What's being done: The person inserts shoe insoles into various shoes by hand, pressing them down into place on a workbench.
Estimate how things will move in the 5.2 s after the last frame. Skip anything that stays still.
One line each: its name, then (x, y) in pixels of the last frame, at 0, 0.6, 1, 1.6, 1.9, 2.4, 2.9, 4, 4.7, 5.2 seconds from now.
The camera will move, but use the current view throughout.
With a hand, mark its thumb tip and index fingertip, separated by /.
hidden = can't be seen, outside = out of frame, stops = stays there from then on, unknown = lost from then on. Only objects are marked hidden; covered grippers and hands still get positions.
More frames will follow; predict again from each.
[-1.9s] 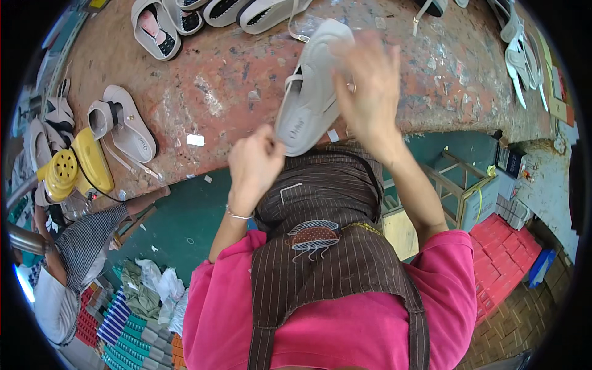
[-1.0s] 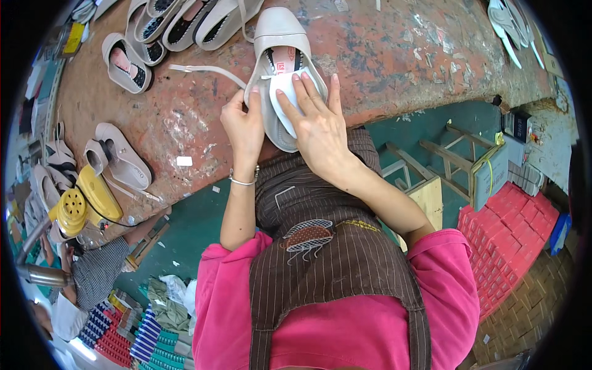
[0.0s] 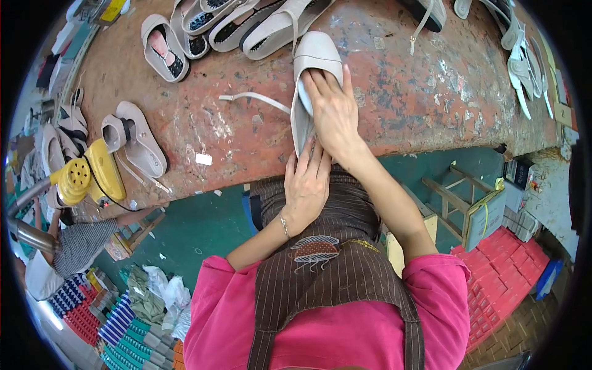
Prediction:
beige strap shoe: (313, 92) (321, 92) (302, 87) (123, 119) (141, 98) stops
grey insole with white underside: (307, 97) (319, 77) (263, 80) (181, 97) (148, 108) stops
beige strap shoe: (285, 26) (285, 26) (285, 26) (285, 26) outside (302, 114) (299, 120) (285, 123) (293, 123) (303, 105)
grey insole with white underside: hidden outside outside outside outside (467, 139) (368, 96) (298, 121) stops
left hand: (325, 171)/(326, 148) (329, 173)/(328, 150) (329, 165)/(324, 145) (137, 146)/(123, 143) (272, 47)/(273, 20) (263, 114)/(259, 111) (273, 109)/(261, 79) (258, 147)/(239, 137) (245, 137)/(247, 139) (317, 169)/(305, 171)
right hand: (318, 105)/(309, 75) (317, 109)/(326, 80) (306, 90)/(309, 79) (467, 9)/(462, 7) (471, 14)/(473, 9) (499, 132)/(485, 106) (402, 118)/(387, 91) (283, 142)/(272, 136) (300, 150)/(283, 143) (313, 110)/(311, 84)

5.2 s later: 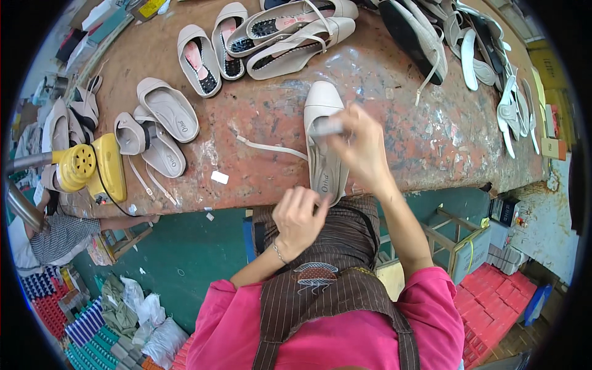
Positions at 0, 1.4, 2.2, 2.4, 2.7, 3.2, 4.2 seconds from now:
beige strap shoe: (325, 141) (302, 132) (162, 108) stops
grey insole with white underside: (325, 153) hidden (167, 113) stops
beige strap shoe: (423, 23) (423, 23) (423, 23) (404, 33) (346, 65) (356, 56) (317, 174)
grey insole with white underside: (469, 58) (469, 58) (473, 71) (480, 122) (462, 153) (452, 181) (371, 189)
beige strap shoe: (413, 39) (413, 39) (413, 39) (385, 35) (294, 65) (309, 69) (339, 77)
left hand: (324, 200)/(315, 201) (316, 203)/(316, 186) (437, 88)/(450, 67) (410, 92)/(420, 79) (279, 109)/(294, 99) (348, 75)/(347, 55) (264, 158)/(260, 135)
right hand: (331, 146)/(334, 124) (307, 137)/(306, 130) (466, 90)/(480, 80) (481, 132)/(488, 118) (462, 156)/(454, 150) (475, 174)/(456, 145) (353, 202)/(346, 192)

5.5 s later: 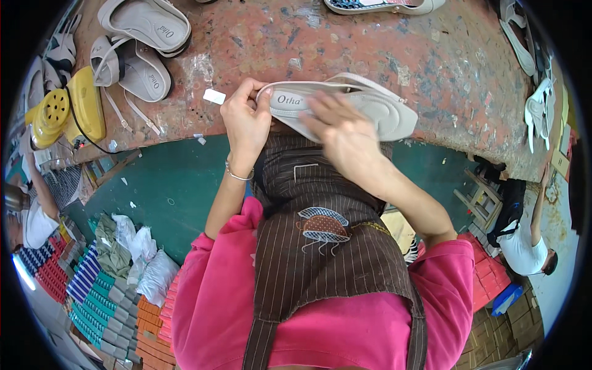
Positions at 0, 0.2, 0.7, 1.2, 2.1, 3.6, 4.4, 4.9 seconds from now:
beige strap shoe: (328, 100) (331, 96) (372, 71) (367, 71) (318, 59) (106, 44) stops
grey insole with white underside: (340, 111) (342, 103) (370, 109) (363, 61) hidden hidden (107, 49) (107, 49)
beige strap shoe: hidden hidden hidden hidden hidden (361, 37) (318, 76) (318, 76)
grey insole with white underside: hidden hidden hidden hidden hidden (494, 70) (463, 164) (487, 159)
white insole: hidden hidden hidden hidden hidden (453, 60) (466, 79) (466, 79)
left hand: (266, 88)/(267, 90) (269, 94)/(269, 96) (364, 164)/(369, 138) (355, 153)/(362, 129) (285, 137)/(276, 134) (311, 69)/(327, 54) (435, 107)/(442, 72) (451, 91)/(458, 80)
right hand: (326, 130)/(305, 113) (339, 121)/(330, 106) (372, 122)/(374, 105) (369, 80)/(383, 51) (403, 86)/(400, 63) (498, 87)/(501, 70) (470, 179)/(477, 159) (500, 192)/(504, 178)

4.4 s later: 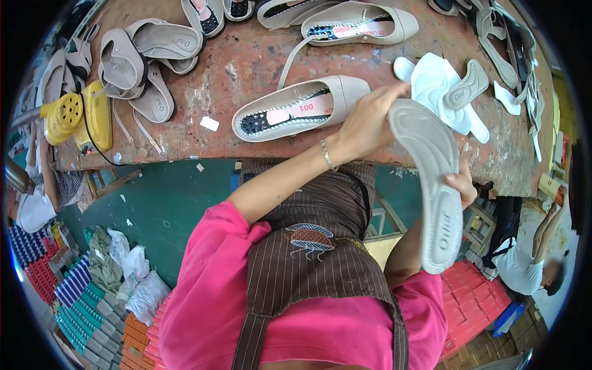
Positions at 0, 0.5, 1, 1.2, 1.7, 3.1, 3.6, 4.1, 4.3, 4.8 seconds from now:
beige strap shoe: (301, 108) (301, 108) (301, 108) (301, 108) (303, 109) (304, 101) (335, 103) (331, 101) (334, 99) (329, 100)
grey insole with white underside: (435, 180) (463, 174) (506, 240) (489, 230) (419, 123) (310, 96) (323, 137) (323, 109) (322, 99) (318, 103)
grey insole with white underside: (430, 85) (438, 78) (423, 67) (418, 89) (405, 92) stops
left hand: (407, 130)/(412, 96) (424, 114)/(431, 102) (414, 93)/(416, 86) (413, 94)/(418, 76) (250, 129)/(230, 113) (253, 114)/(248, 118) (317, 184)/(321, 161) (314, 176)/(324, 152) stops
right hand: (443, 194)/(447, 173) (480, 205)/(482, 190) (505, 242)/(508, 232) (497, 213)/(503, 197) (424, 146)/(420, 116) (317, 114)/(311, 99) (321, 142)/(323, 123) (324, 109)/(330, 88) (325, 104)/(335, 78) (325, 111)/(340, 87)

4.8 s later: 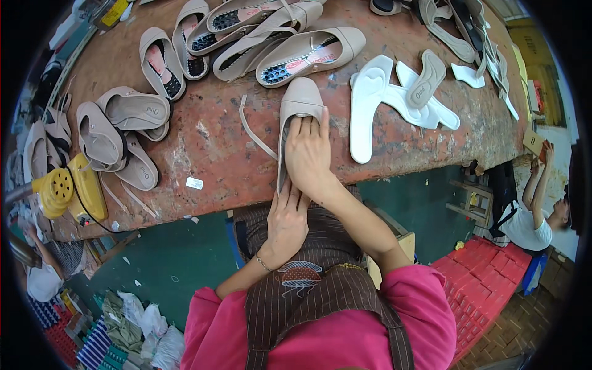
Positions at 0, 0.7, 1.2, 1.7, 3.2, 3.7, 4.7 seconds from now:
beige strap shoe: (299, 134) (286, 135) (83, 135) (87, 157) stops
grey insole with white underside: (288, 142) (283, 149) (82, 142) hidden hidden hidden hidden
beige strap shoe: (311, 55) (311, 55) (311, 55) (308, 72) (282, 156) (289, 140) (294, 117)
grey insole with white underside: (366, 106) (366, 106) (362, 120) (438, 168) (294, 157) (294, 139) (284, 126)
left hand: (302, 212)/(304, 188) (290, 200)/(290, 185) (109, 149)/(95, 143) (299, 98)/(303, 95) (231, 168)/(231, 166) (259, 183)/(256, 191) (314, 196)/(313, 174)
right hand: (296, 147)/(305, 121) (294, 148)/(283, 140) (372, 111)/(366, 106) (454, 170)/(436, 122) (263, 190)/(248, 185) (312, 123)/(315, 91) (295, 130)/(289, 104)

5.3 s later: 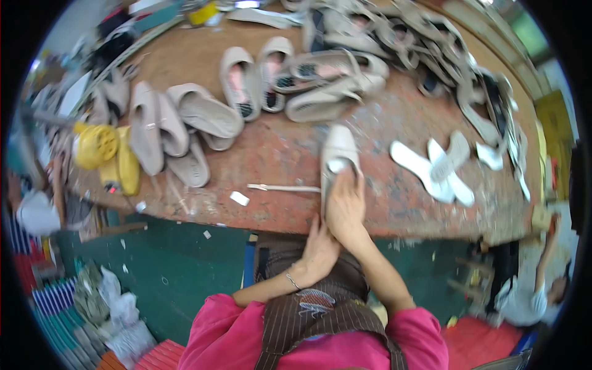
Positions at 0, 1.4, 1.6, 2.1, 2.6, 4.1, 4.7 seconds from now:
beige strap shoe: (339, 171) (135, 142) stops
beige strap shoe: (333, 98) (333, 98) (336, 105) (320, 204) (310, 204) (331, 175) (333, 174)
grey insole with white underside: (450, 156) (487, 162) (476, 201) (414, 215) (337, 204) (332, 207) (326, 179)
left hand: (339, 243)/(345, 224) (295, 109)/(302, 91) (318, 99)/(325, 89) (323, 163)/(319, 158) (285, 212)/(265, 187) (337, 245)/(335, 233) (342, 247)/(345, 222)
right hand: (329, 193)/(340, 171) (483, 168)/(490, 156) (488, 186)/(487, 172) (419, 205)/(407, 197) (310, 214)/(307, 203) (338, 212)/(340, 190) (324, 209)/(328, 184)

